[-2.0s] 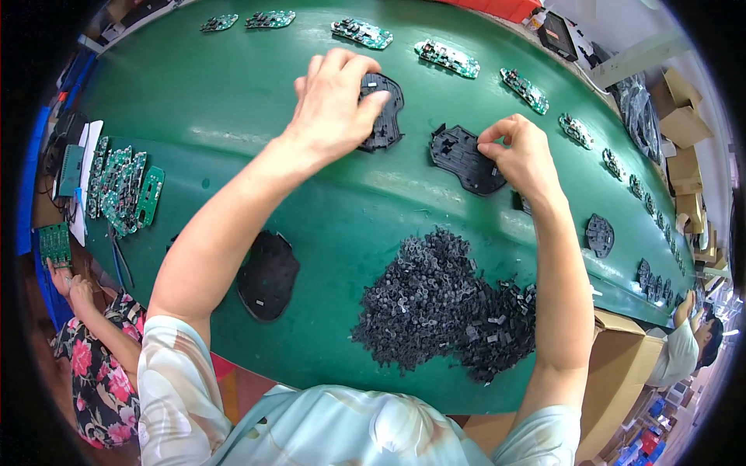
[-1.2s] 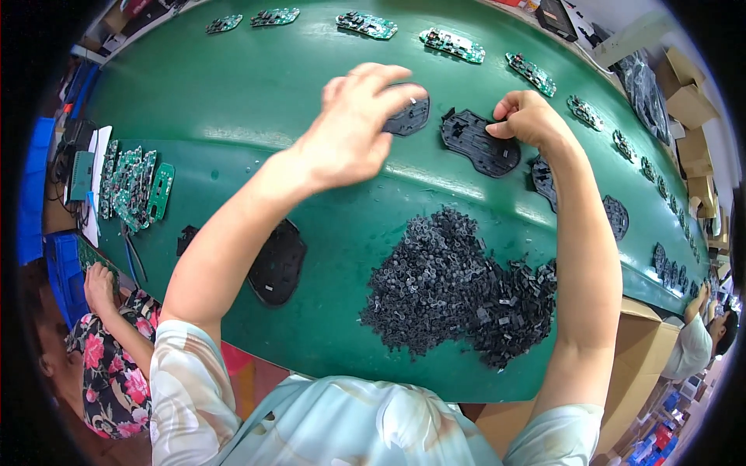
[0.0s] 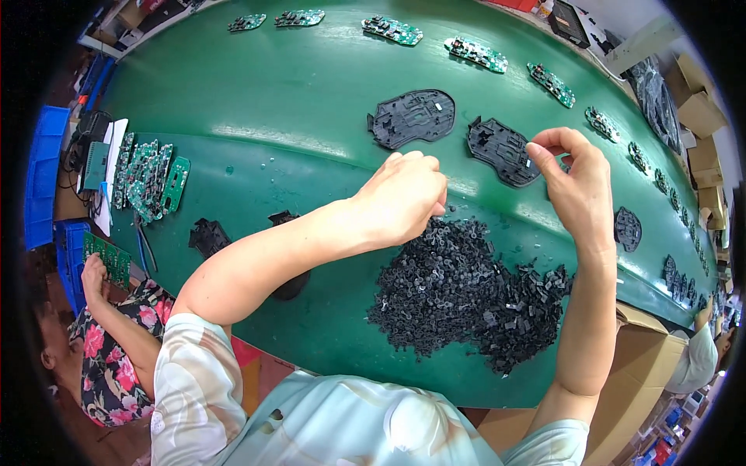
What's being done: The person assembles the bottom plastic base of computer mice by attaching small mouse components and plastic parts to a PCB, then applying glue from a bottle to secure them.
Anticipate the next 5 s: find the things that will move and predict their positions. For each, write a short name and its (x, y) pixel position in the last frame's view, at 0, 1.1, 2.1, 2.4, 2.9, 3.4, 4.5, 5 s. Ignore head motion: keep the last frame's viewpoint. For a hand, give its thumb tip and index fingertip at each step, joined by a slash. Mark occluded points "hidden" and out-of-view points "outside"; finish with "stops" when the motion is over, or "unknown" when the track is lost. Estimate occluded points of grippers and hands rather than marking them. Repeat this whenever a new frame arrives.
left hand: (433, 208)/(432, 203) (435, 93)/(432, 90) (445, 122)/(440, 120) (450, 122)/(443, 121) (445, 122)/(436, 119) (458, 124)/(440, 114) (386, 161)/(384, 142) (310, 269)/(317, 219)
right hand: (534, 147)/(540, 143) (461, 87)/(455, 75) (475, 127)/(475, 112) (476, 127)/(478, 112) (467, 127)/(481, 115) (470, 129)/(486, 115) (563, 208)/(567, 196) (530, 273)/(537, 267)

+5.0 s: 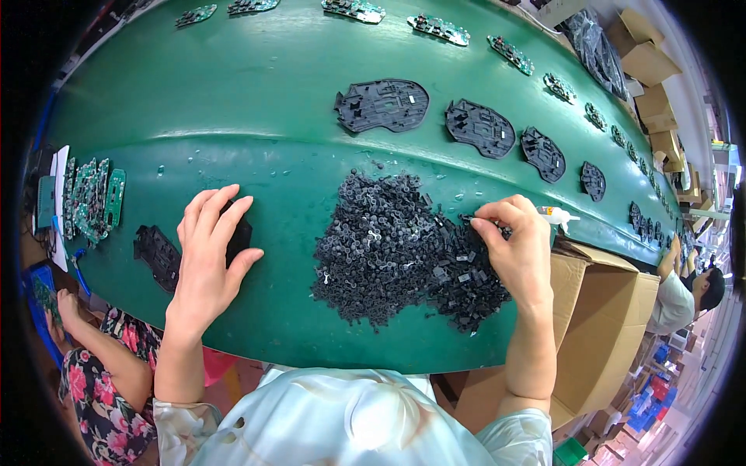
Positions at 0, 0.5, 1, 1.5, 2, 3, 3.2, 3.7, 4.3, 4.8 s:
black plastic mouse base: (382, 106) (382, 106) (382, 106) (382, 106) (382, 106) (399, 106) (405, 106) (427, 105) stops
black plastic mouse base: (231, 239) (237, 221) (246, 173) (287, 109) (311, 93) (303, 92) stops
left hand: (249, 256)/(246, 201) (255, 199)/(252, 166) (264, 126)/(260, 112) (272, 63)/(266, 68) (281, 62)/(272, 66) (380, 133)/(387, 106) (381, 129)/(388, 102) (398, 134)/(411, 114) (454, 207)/(463, 205) (469, 71)/(468, 63)
right hand: (478, 223)/(484, 215) (480, 219)/(485, 217) (491, 221)/(488, 201) (456, 145)/(453, 148) (413, 91)/(412, 88) (418, 92)/(426, 89) (416, 91)/(424, 88) (510, 173)/(509, 160) (525, 281)/(532, 275) (535, 288)/(538, 284)

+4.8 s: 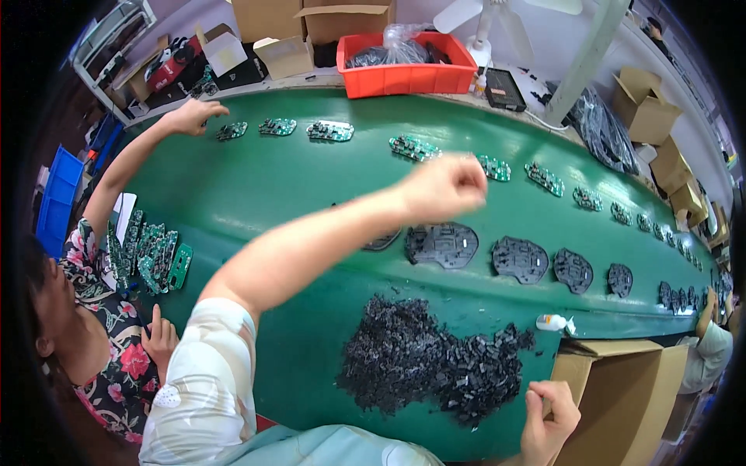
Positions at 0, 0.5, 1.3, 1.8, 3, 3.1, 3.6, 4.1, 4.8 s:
black plastic mouse base: (373, 232) (373, 232) (355, 234) (348, 230) (357, 232) stops
left hand: (478, 201)/(478, 194) (397, 92)/(392, 88) (355, 236)/(367, 210) (354, 232)/(363, 197) (384, 278)/(390, 271) (391, 284)/(399, 278) (362, 233)/(371, 229) (393, 214)/(398, 210) (412, 216)/(413, 217)
right hand: (534, 391)/(536, 387) (524, 391)/(530, 384) (491, 329)/(494, 328) (449, 255)/(449, 251) (407, 197)/(407, 188) (411, 204)/(414, 198) (383, 251)/(380, 240) (395, 224)/(393, 221) (435, 210)/(441, 204)

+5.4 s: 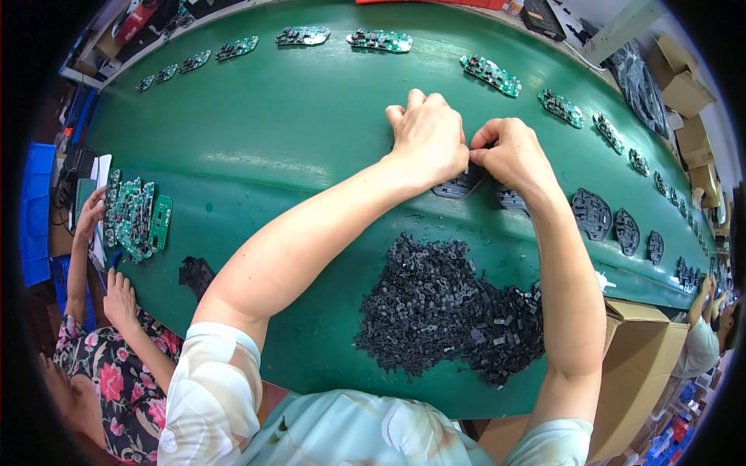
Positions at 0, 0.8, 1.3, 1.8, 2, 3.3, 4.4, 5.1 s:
black plastic mouse base: (457, 177) (452, 167) (463, 170) (470, 170) stops
black plastic mouse base: (198, 276) (198, 276) (198, 276) (198, 276) (198, 276) (388, 130) (381, 131) (403, 142)
left hand: (452, 151)/(451, 149) (460, 144)/(462, 131) (468, 143)/(470, 135) (206, 266)/(178, 235) (242, 300)/(180, 267) (390, 94)/(346, 93) (406, 221)/(401, 212) (384, 123)/(380, 119)
right hand: (475, 154)/(479, 148) (482, 151)/(482, 144) (493, 151)/(489, 144) (524, 185)/(531, 174) (482, 223)/(490, 205) (460, 224)/(459, 216) (421, 220)/(423, 215) (401, 172)/(421, 97)

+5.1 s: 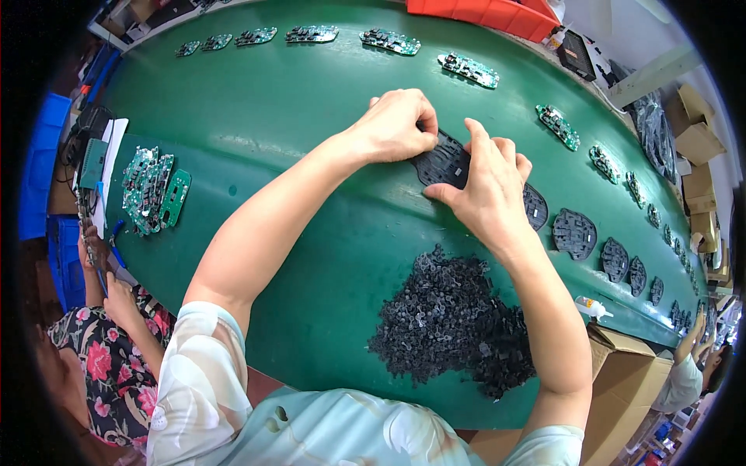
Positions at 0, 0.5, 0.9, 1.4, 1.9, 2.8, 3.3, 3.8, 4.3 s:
black plastic mouse base: (444, 163) (445, 173) (451, 175) (454, 177) (454, 179) (462, 175) (462, 175) (469, 177) (474, 178)
left hand: (428, 140)/(424, 135) (457, 154)/(454, 149) (455, 159)/(457, 157) (457, 159)/(456, 152) (459, 162)/(458, 152) (341, 248)/(337, 240) (355, 245)/(350, 240) stops
right hand: (437, 191)/(470, 123) (464, 183)/(494, 125) (488, 178)/(509, 139) (478, 164)/(485, 142) (477, 165)/(486, 145) (546, 301)/(548, 294) (509, 208)/(504, 203) (483, 166)/(493, 148) (484, 167)/(489, 156)

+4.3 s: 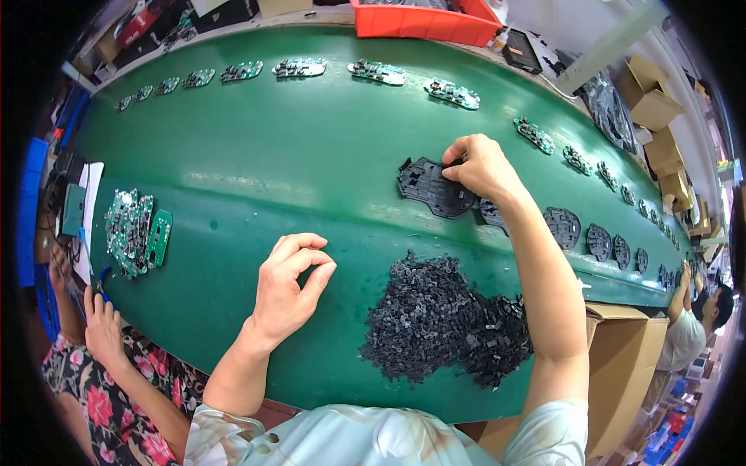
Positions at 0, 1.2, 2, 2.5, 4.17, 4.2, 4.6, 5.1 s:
black plastic mouse base: (437, 186) (452, 190) stops
bunch of black mouse bases: hidden (522, 397) (504, 397) (517, 412) (266, 320) stops
black plastic mouse base: hidden hidden hidden hidden (248, 357) (253, 355) (228, 308) (229, 308)
black plastic mouse base: hidden hidden hidden hidden (254, 268) (254, 268) (254, 268) (221, 221)
left hand: (329, 267)/(326, 263) (451, 416)/(474, 410) (455, 410)/(471, 409) (473, 416)/(478, 411) (256, 371)/(257, 357) (267, 378)/(271, 362) (249, 340)/(244, 314) (312, 362)/(298, 322)
right hand: (445, 175)/(449, 163) (522, 396)/(544, 374) (500, 408)/(513, 395) (508, 410)/(515, 399) (312, 343)/(282, 294) (313, 349)/(280, 303) (286, 267)/(286, 232) (259, 214)/(251, 199)

